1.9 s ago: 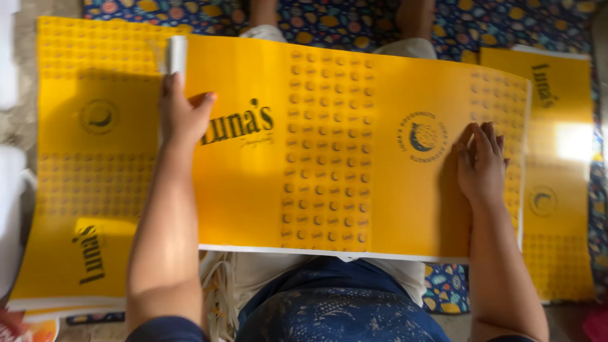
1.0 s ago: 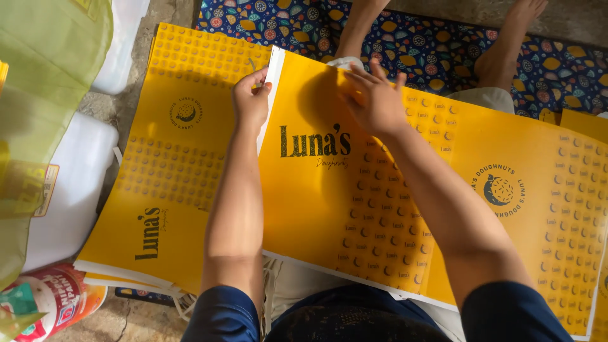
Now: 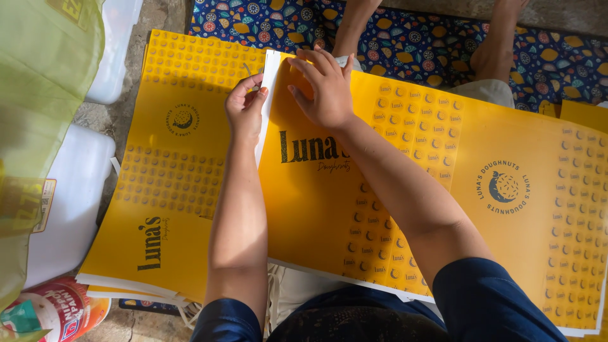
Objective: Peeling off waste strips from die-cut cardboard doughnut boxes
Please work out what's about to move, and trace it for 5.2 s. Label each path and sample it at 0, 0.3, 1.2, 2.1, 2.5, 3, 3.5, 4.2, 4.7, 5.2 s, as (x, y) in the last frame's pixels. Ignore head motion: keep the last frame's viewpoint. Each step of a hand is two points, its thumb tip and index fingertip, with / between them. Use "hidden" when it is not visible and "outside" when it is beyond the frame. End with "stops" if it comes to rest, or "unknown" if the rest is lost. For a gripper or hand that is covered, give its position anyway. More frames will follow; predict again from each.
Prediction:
yellow die-cut doughnut box sheet: (437, 181) (438, 182) (450, 191) (449, 197) (446, 202) (445, 205) (440, 180) (444, 183) (445, 189) (440, 189)
long white and yellow waste strip: (399, 292) (399, 292) (403, 303) (270, 201) (273, 209) (270, 220) (261, 187) (252, 228) (256, 259) (287, 284)
left hand: (266, 89)/(262, 76) (265, 89)/(261, 76) (279, 114)/(280, 117) (265, 204)/(264, 197) (270, 205)/(272, 207) (279, 232)/(265, 232) (262, 190)/(257, 178) (253, 243)/(245, 215) (270, 270)/(269, 242) (321, 295)/(323, 288)
right hand: (292, 85)/(291, 61) (286, 77)/(295, 60) (292, 155)/(299, 112) (302, 160)/(308, 121) (303, 161)/(309, 122) (305, 166)/(305, 130) (276, 220)/(269, 181) (289, 234)/(278, 197) (300, 236)/(288, 211) (317, 244)/(301, 225)

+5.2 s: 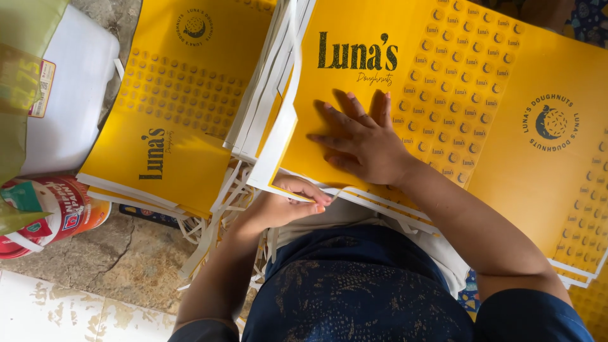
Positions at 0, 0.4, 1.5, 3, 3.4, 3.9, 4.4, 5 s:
yellow die-cut doughnut box sheet: (470, 109) (470, 112) (474, 114) (522, 106) (487, 108) (461, 105) (464, 107) (451, 104)
long white and yellow waste strip: (290, 195) (285, 196) (364, 192) (426, 193) (384, 190) (363, 176) (357, 174) (384, 190)
left hand: (323, 210)/(325, 203) (312, 204)/(313, 195) (372, 197)/(367, 155) (417, 196)/(434, 159) (367, 186)/(380, 147) (391, 160)/(360, 103) (351, 133)/(370, 109) (374, 168)/(339, 102)
right hand: (325, 159)/(311, 138) (322, 170)/(306, 160) (412, 176)/(424, 121) (486, 201)/(475, 185) (450, 198)/(435, 188) (420, 203)/(421, 191) (399, 194)/(396, 194) (439, 200)/(442, 183)

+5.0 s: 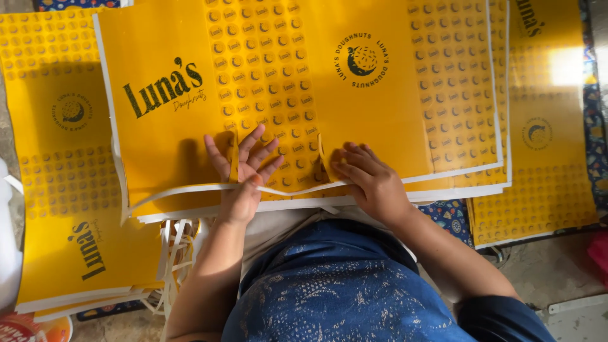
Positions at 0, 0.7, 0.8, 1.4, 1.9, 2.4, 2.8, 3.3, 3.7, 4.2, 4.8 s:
yellow die-cut doughnut box sheet: (306, 90) (306, 93) (305, 91) (296, 95) (249, 97) (251, 85) (246, 87) (245, 90) (246, 92) (241, 102) (241, 104)
long white and yellow waste strip: (285, 193) (311, 193) (314, 194) (327, 202) (324, 192) (335, 171) (322, 157) (334, 174) (332, 187) (329, 205) (321, 208)
left hand: (262, 179)/(207, 133) (289, 176)/(219, 134) (289, 173)/(222, 133) (323, 193)/(311, 152) (328, 178)/(316, 138) (326, 170)/(318, 139) (385, 157)/(384, 109) (373, 161)/(375, 95) (383, 175)/(380, 106) (377, 188)/(369, 121) (377, 187)/(369, 123)
right hand: (342, 177)/(334, 162) (402, 180)/(407, 155) (418, 178)/(419, 159) (447, 169)/(435, 153) (405, 168)/(403, 152) (470, 158)/(471, 143) (450, 128)/(462, 111) (464, 123)/(463, 108) (437, 87)/(444, 68) (440, 73)/(434, 75) (440, 68)/(436, 80)

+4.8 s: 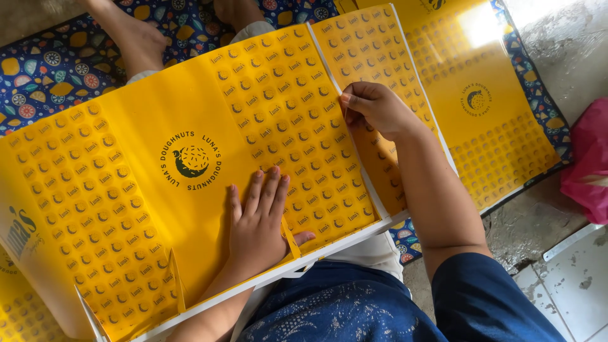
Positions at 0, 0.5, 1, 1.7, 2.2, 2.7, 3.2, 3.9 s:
long white and yellow waste strip: (271, 274) (269, 276) (269, 274) (270, 274) (270, 272) (272, 271) (267, 235) outside
left hand: (316, 236)/(286, 178) (316, 237)/(286, 178) (314, 237)/(282, 178) (317, 236)/(282, 176) (316, 237)/(281, 177) (318, 238)/(282, 177) (182, 323)/(182, 216) outside
right hand: (340, 96)/(342, 107) (338, 116)/(340, 106) (353, 95)/(348, 95) (323, 73)/(330, 82) (332, 61)/(339, 72) (319, 22)/(326, 44) outside/(406, 0) (328, 154)/(299, 114)

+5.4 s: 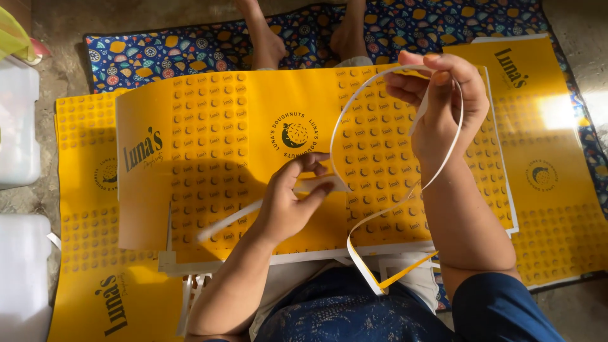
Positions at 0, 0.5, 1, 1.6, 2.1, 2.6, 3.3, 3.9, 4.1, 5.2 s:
long white and yellow waste strip: (366, 223) (370, 239) (315, 234) (350, 185) (316, 148) (256, 171) (293, 240) (345, 204) (332, 200) (305, 240)
left hand: (331, 185)/(325, 161) (218, 121)/(250, 100) (307, 153)/(316, 142) (353, 199)/(359, 225) (259, 184)/(262, 198) (138, 127)/(155, 144) (341, 179)/(356, 155) (327, 242)/(349, 207) (329, 229)/(338, 219) (347, 228)/(328, 139)
right hand: (442, 70)/(429, 65) (370, 192)/(371, 188) (362, 219)/(338, 222) (425, 89)/(427, 105) (588, 47)/(579, 40) (410, 212)/(410, 227) (337, 195)/(330, 168) (431, 102)/(434, 105) (466, 90)/(470, 94) (329, 211)/(324, 178)

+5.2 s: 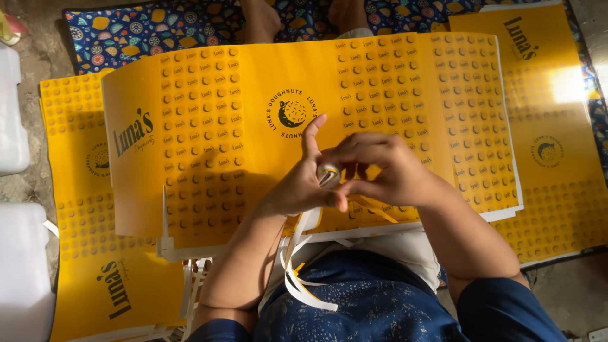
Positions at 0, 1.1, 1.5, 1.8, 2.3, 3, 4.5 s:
long white and yellow waste strip: (306, 223) (257, 185) (178, 310) (209, 312) (210, 320) (222, 288) hidden
left hand: (349, 210)/(328, 116) (222, 256)/(222, 256) outside outside/(231, 339) (260, 290)/(206, 282) (249, 282)/(199, 307) (278, 184)/(249, 152)
right hand: (330, 192)/(325, 157) (296, 121)/(304, 118) (180, 267)/(176, 272) (227, 270)/(226, 274) (218, 263)/(207, 261) (242, 285)/(227, 264) (444, 119)/(458, 100)

